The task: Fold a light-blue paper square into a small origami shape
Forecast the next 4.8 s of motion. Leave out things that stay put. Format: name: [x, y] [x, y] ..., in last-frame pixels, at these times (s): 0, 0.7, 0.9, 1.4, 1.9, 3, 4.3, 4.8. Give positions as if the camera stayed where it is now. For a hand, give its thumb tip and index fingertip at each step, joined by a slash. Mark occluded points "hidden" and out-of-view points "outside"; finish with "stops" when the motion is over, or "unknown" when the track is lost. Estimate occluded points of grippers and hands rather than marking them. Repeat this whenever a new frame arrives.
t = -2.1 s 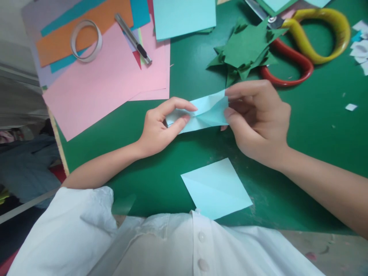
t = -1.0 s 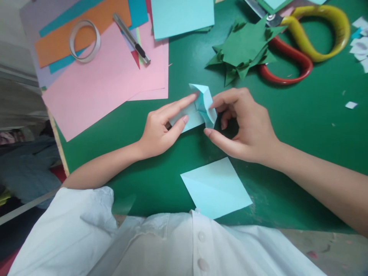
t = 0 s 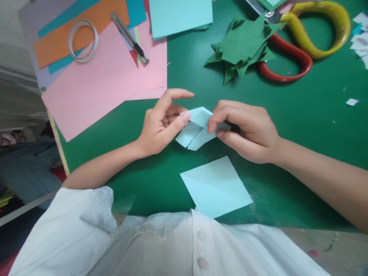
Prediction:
light-blue folded origami paper: [198, 129] [203, 138] [203, 136] [205, 134] [206, 140] [206, 135] [198, 113] [196, 108]
left hand: [190, 116]/[193, 96] [200, 127]/[198, 131] [199, 126]/[198, 129] [199, 126]/[199, 126] [202, 130]/[199, 135] [200, 134]/[202, 116] [194, 111]/[192, 108] [189, 110]/[191, 102]
right hand: [218, 129]/[212, 133] [210, 132]/[211, 128] [208, 121]/[214, 125] [202, 127]/[220, 124] [201, 136]/[214, 131] [204, 122]/[213, 112] [214, 124]/[232, 101] [208, 121]/[225, 109]

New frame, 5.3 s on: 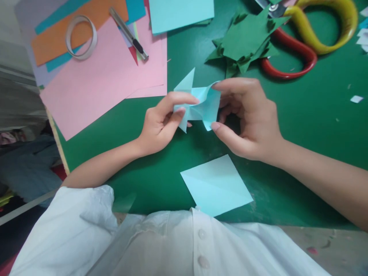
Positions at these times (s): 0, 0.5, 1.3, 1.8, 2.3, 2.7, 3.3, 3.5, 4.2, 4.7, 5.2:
light-blue folded origami paper: [198, 103] [199, 100] [196, 100] [197, 107] [197, 125] [198, 120] [197, 124] [198, 125] [202, 120] [201, 122] [200, 117]
left hand: [189, 112]/[200, 103] [186, 111]/[208, 94] [193, 120]/[203, 89] [196, 122]/[192, 84] [198, 118]/[197, 105] [198, 114]/[197, 102] [199, 117]/[194, 120] [199, 120]/[194, 119] [199, 114]/[189, 117] [192, 109]/[188, 118] [186, 103]/[178, 113]
right hand: [209, 128]/[209, 92] [209, 129]/[207, 78] [206, 127]/[211, 111] [206, 127]/[202, 122] [213, 134]/[210, 137] [206, 124]/[207, 108] [205, 125]/[205, 121] [204, 124]/[208, 122] [208, 116]/[221, 118] [206, 124]/[227, 123] [206, 119]/[234, 124]

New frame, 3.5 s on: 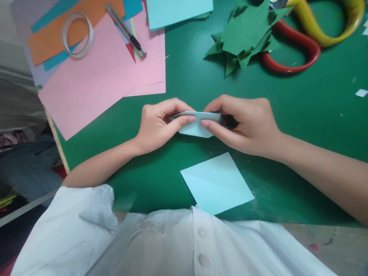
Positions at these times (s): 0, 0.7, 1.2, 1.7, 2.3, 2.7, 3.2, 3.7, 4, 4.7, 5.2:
light-blue folded origami paper: [197, 123] [202, 117] [200, 119] [199, 114] [200, 127] [200, 133] [202, 123] [200, 127] [201, 128] [198, 121] [197, 122]
left hand: [198, 117]/[193, 117] [198, 111]/[188, 114] [191, 106]/[187, 115] [185, 100]/[177, 111] [194, 114]/[189, 119] [200, 122]/[197, 127] [198, 115]/[189, 120] [201, 128]/[202, 118] [201, 129]/[202, 120] [199, 123]/[199, 109] [192, 113]/[199, 101]
right hand: [204, 121]/[207, 120] [208, 113]/[221, 115] [205, 121]/[227, 120] [205, 116]/[234, 121] [198, 126]/[212, 124] [196, 131]/[212, 132] [204, 118]/[217, 121] [199, 125]/[217, 125] [199, 124]/[233, 128] [198, 124]/[214, 104] [207, 116]/[211, 103]

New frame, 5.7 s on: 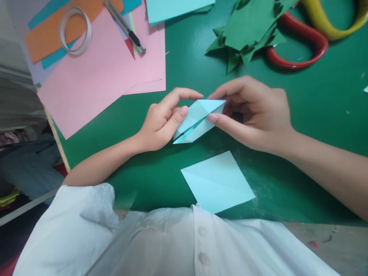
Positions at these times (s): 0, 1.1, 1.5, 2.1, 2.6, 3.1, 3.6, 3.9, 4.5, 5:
light-blue folded origami paper: [198, 120] [206, 126] [208, 128] [203, 135] [204, 130] [201, 128] [202, 125] [202, 125] [206, 128] [206, 130]
left hand: [192, 110]/[201, 98] [203, 116]/[196, 125] [208, 119]/[206, 124] [206, 122]/[208, 127] [206, 122]/[204, 123] [204, 113]/[205, 114] [204, 118]/[209, 104] [205, 120]/[208, 99] [204, 120]/[208, 105] [209, 126]/[208, 113]
right hand: [207, 116]/[212, 102] [217, 110]/[204, 112] [219, 112]/[204, 112] [207, 129]/[206, 124] [209, 120]/[209, 117] [200, 131]/[200, 117] [197, 128]/[200, 109] [199, 132]/[197, 108] [206, 114]/[216, 116] [207, 113]/[215, 119]

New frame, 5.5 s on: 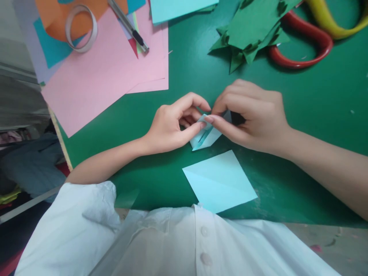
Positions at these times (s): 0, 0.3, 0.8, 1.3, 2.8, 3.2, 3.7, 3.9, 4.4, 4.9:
light-blue folded origami paper: [208, 130] [205, 132] [205, 131] [206, 119] [210, 127] [210, 124] [204, 132] [200, 134] [202, 134] [208, 130]
left hand: [213, 123]/[209, 114] [209, 124]/[206, 114] [212, 129]/[207, 118] [212, 116]/[202, 114] [205, 124]/[207, 116] [203, 122]/[206, 114] [201, 114]/[206, 113] [198, 114]/[209, 115] [199, 120]/[207, 120] [201, 130]/[221, 119]
right hand: [206, 117]/[218, 121] [206, 117]/[214, 121] [206, 121]/[210, 115] [213, 113]/[223, 118] [221, 117]/[234, 127] [222, 115]/[240, 126] [212, 128]/[223, 132] [209, 127]/[221, 131] [208, 119]/[214, 128] [212, 114]/[210, 122]

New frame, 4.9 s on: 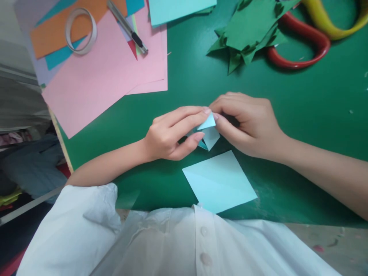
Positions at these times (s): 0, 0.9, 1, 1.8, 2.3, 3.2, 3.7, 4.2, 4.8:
light-blue folded origami paper: [207, 130] [206, 128] [206, 128] [204, 129] [204, 129] [206, 109] [206, 111] [208, 113] [210, 114]
left hand: [200, 131]/[219, 120] [206, 119]/[201, 111] [206, 118]/[201, 111] [208, 118]/[193, 116] [207, 117]/[195, 111] [202, 109]/[190, 93] [208, 117]/[197, 105] [205, 116]/[202, 110] [201, 111]/[207, 103]
right hand: [210, 114]/[209, 123] [208, 119]/[214, 121] [209, 117]/[214, 122] [206, 121]/[213, 125] [206, 118]/[212, 123] [204, 120]/[217, 116] [209, 113]/[216, 117] [213, 109]/[216, 103] [219, 107]/[218, 100]

